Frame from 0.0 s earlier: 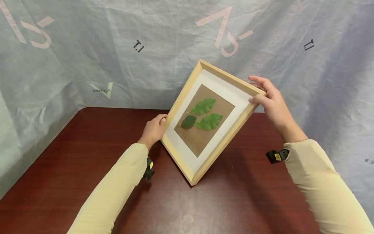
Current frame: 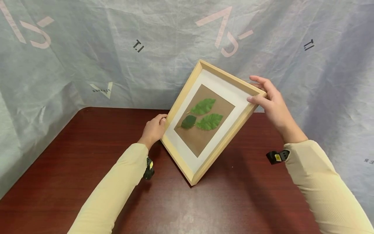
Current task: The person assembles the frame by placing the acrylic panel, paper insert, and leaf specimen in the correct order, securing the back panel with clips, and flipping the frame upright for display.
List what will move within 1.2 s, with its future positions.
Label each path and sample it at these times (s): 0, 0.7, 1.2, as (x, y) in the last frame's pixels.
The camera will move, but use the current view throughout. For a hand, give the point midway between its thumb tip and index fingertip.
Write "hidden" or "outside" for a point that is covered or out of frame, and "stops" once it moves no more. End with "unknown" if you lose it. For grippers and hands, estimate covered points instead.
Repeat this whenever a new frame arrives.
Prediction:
right hand: (251, 86) (243, 131) (244, 123)

